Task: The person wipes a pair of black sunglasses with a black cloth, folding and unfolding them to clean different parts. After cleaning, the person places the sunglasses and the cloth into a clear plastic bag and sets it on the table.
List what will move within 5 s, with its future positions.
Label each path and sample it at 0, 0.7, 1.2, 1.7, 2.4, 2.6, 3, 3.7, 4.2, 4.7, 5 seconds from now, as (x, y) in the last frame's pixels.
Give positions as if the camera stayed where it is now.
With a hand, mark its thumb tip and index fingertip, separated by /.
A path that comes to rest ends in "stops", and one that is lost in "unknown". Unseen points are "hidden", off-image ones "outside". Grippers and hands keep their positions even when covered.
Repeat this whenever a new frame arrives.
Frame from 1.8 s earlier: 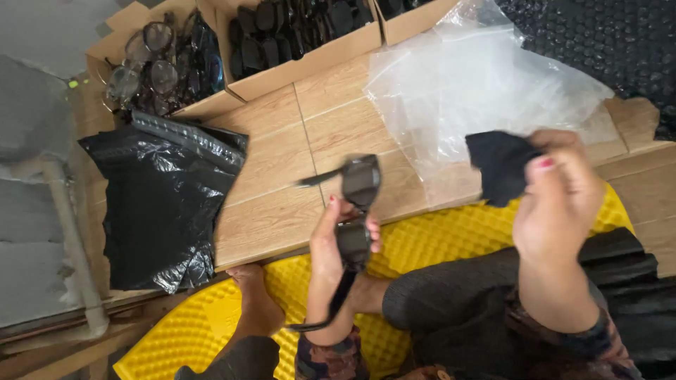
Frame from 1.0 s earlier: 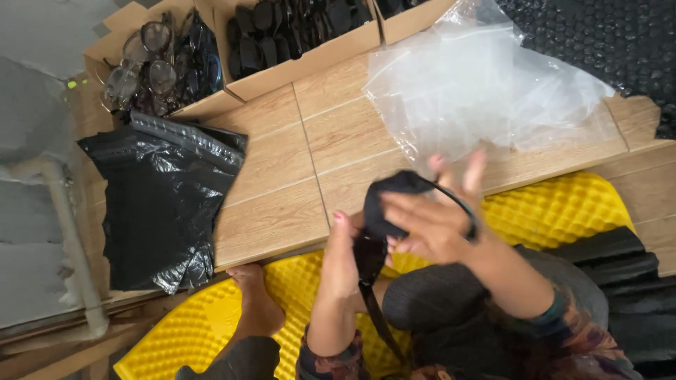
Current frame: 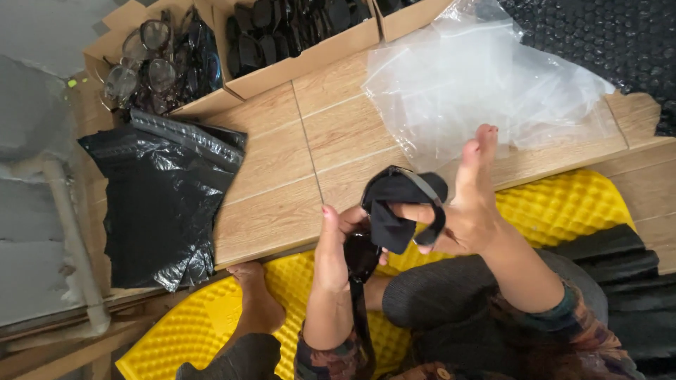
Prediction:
black sunglasses with gold logo: (370, 232) (378, 234) (383, 227) (374, 227) (375, 231) (379, 230) (368, 222) (385, 230) (366, 219) (374, 222) (379, 226)
black cleaning cloth: (399, 209) (383, 202) (393, 187) (387, 203) (380, 212) (379, 210) (373, 196) (382, 183) (362, 195) (369, 209) (378, 197)
left hand: (326, 205)/(386, 212) (350, 208)/(395, 208) (351, 208)/(400, 220) (339, 204)/(386, 203) (339, 202)/(376, 195) (346, 200)/(382, 194) (332, 200)/(370, 191) (360, 203)/(393, 207) (324, 200)/(352, 184) (325, 206)/(365, 186) (325, 194)/(372, 189)
right hand: (413, 249)/(392, 211) (398, 258)/(378, 220) (405, 216)/(480, 132) (409, 247)/(394, 212) (395, 256)/(378, 231) (384, 253)/(372, 231) (391, 235)/(378, 214) (390, 224)/(384, 166) (389, 233)/(378, 224) (398, 238)/(382, 230) (384, 230)/(370, 215)

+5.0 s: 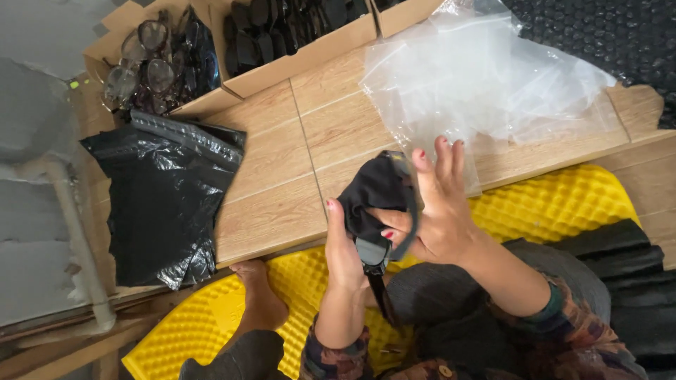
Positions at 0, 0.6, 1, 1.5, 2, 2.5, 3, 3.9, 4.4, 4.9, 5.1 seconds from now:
black sunglasses with gold logo: (377, 227) (344, 203) (362, 207) (354, 202) (350, 209) (340, 203) (330, 211) (352, 222) (340, 211) (348, 213) (347, 208)
black cleaning cloth: (375, 198) (349, 223) (355, 228) (357, 226) (363, 235) (368, 241) (476, 154) (387, 183) (398, 185) (427, 183) (477, 180)
left hand: (322, 196)/(370, 190) (292, 192)/(345, 180) (314, 196)/(357, 184) (296, 198)/(347, 193) (291, 208)/(343, 197) (322, 196)/(353, 174) (334, 208)/(320, 186) (362, 213)/(354, 206) (345, 202)/(338, 206) (357, 209)/(352, 207) (355, 201)/(353, 202)
right hand: (381, 232)/(367, 216) (384, 272)/(359, 248) (372, 280)/(352, 251) (382, 266)/(361, 230) (388, 275)/(384, 243) (385, 277)/(372, 248) (484, 148)/(480, 132) (388, 211)/(394, 187) (405, 183)/(395, 173) (414, 175)/(426, 184) (457, 183)/(492, 180)

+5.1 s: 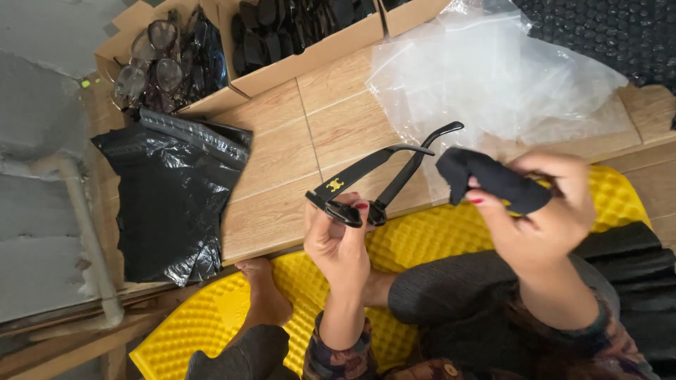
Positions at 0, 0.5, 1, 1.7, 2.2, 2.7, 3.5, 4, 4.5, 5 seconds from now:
black sunglasses with gold logo: (355, 207) (359, 212) (363, 206) (338, 216) (336, 209) (337, 215) (408, 219) (378, 221) (339, 219) (321, 224)
black cleaning cloth: (488, 179) (415, 197) (445, 202) (397, 195) (372, 208) (509, 119) (455, 176) (472, 160) (378, 209) (398, 193)
left hand: (363, 200)/(361, 201) (364, 206)/(362, 207) (374, 204)/(372, 207) (348, 212)/(339, 213) (351, 206)/(343, 209) (348, 212)/(344, 213) (417, 236)/(411, 237) (380, 235)/(375, 230) (349, 218)/(346, 217) (335, 220)/(331, 220)
right hand: (467, 183)/(504, 180) (417, 211)/(397, 176) (437, 233)/(437, 213) (417, 188)/(399, 194) (385, 222)/(386, 227) (559, 105)/(531, 118) (449, 164)/(462, 160) (503, 139)/(493, 144) (399, 220)/(389, 218) (406, 202)/(396, 201)

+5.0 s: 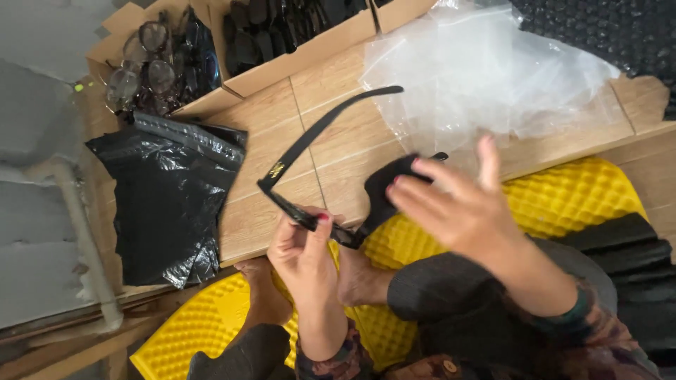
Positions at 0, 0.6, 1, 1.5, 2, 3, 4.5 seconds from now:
black sunglasses with gold logo: (315, 220) (298, 220) (322, 217) (350, 223) (408, 198) (415, 184) (341, 203)
black cleaning cloth: (391, 187) (476, 132) (387, 194) (387, 210) (444, 205) (446, 204) (393, 209)
left hand: (328, 215)/(325, 215) (311, 217)/(303, 213) (340, 211)/(332, 206) (361, 219)/(360, 209) (408, 242)/(388, 205) (412, 222)/(410, 207) (349, 215)/(354, 200)
right hand: (399, 196)/(389, 195) (509, 107)/(507, 118) (379, 221)/(374, 208) (393, 233)/(378, 217) (428, 196)/(438, 205) (439, 196)/(445, 211) (394, 275)/(367, 218)

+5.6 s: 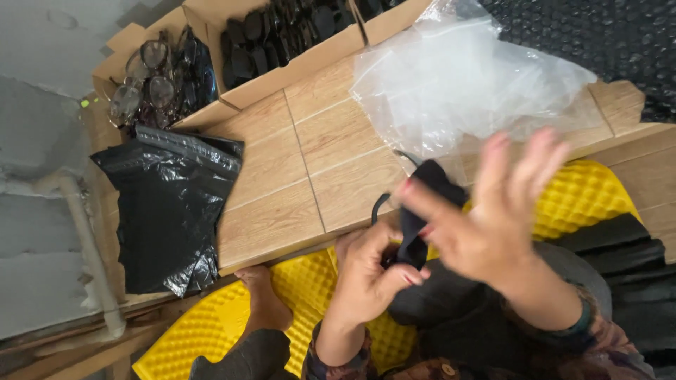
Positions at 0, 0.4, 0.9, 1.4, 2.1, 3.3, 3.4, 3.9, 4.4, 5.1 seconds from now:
black sunglasses with gold logo: (404, 232) (406, 239) (402, 238) (427, 253) (403, 196) (364, 292) (443, 322) outside outside outside
black cleaning cloth: (428, 203) (410, 221) (421, 198) (459, 264) (370, 235) (383, 333) (402, 345) outside outside outside
left hand: (424, 276)/(409, 250) (446, 300)/(418, 250) (442, 309)/(395, 261) (443, 326)/(409, 270) (356, 213)/(364, 206) (357, 303)/(348, 274) (380, 316)/(368, 281) outside outside outside
right hand: (413, 243)/(405, 188) (397, 255)/(386, 205) (408, 240)/(389, 191) (447, 252)/(458, 235) (364, 303)/(356, 225) (370, 340)/(369, 312) (383, 347)/(387, 329) outside outside outside

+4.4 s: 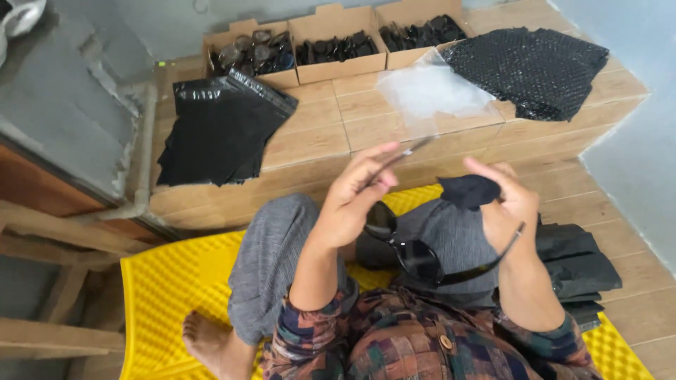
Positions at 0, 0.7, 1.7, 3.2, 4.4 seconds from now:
black sunglasses with gold logo: (399, 243) (383, 225) (315, 101) (359, 114) (360, 100)
black cleaning cloth: (468, 191) (364, 207) (397, 87) (369, 107) (380, 121)
left hand: (387, 185)/(397, 182) (380, 167)/(394, 155) (294, 101)/(294, 98) (353, 120)/(357, 114) (353, 105)/(363, 105)
right hand: (464, 185)/(467, 164) (381, 216)/(368, 200) (407, 96)/(406, 88) (360, 120)/(358, 108) (392, 120)/(392, 113)

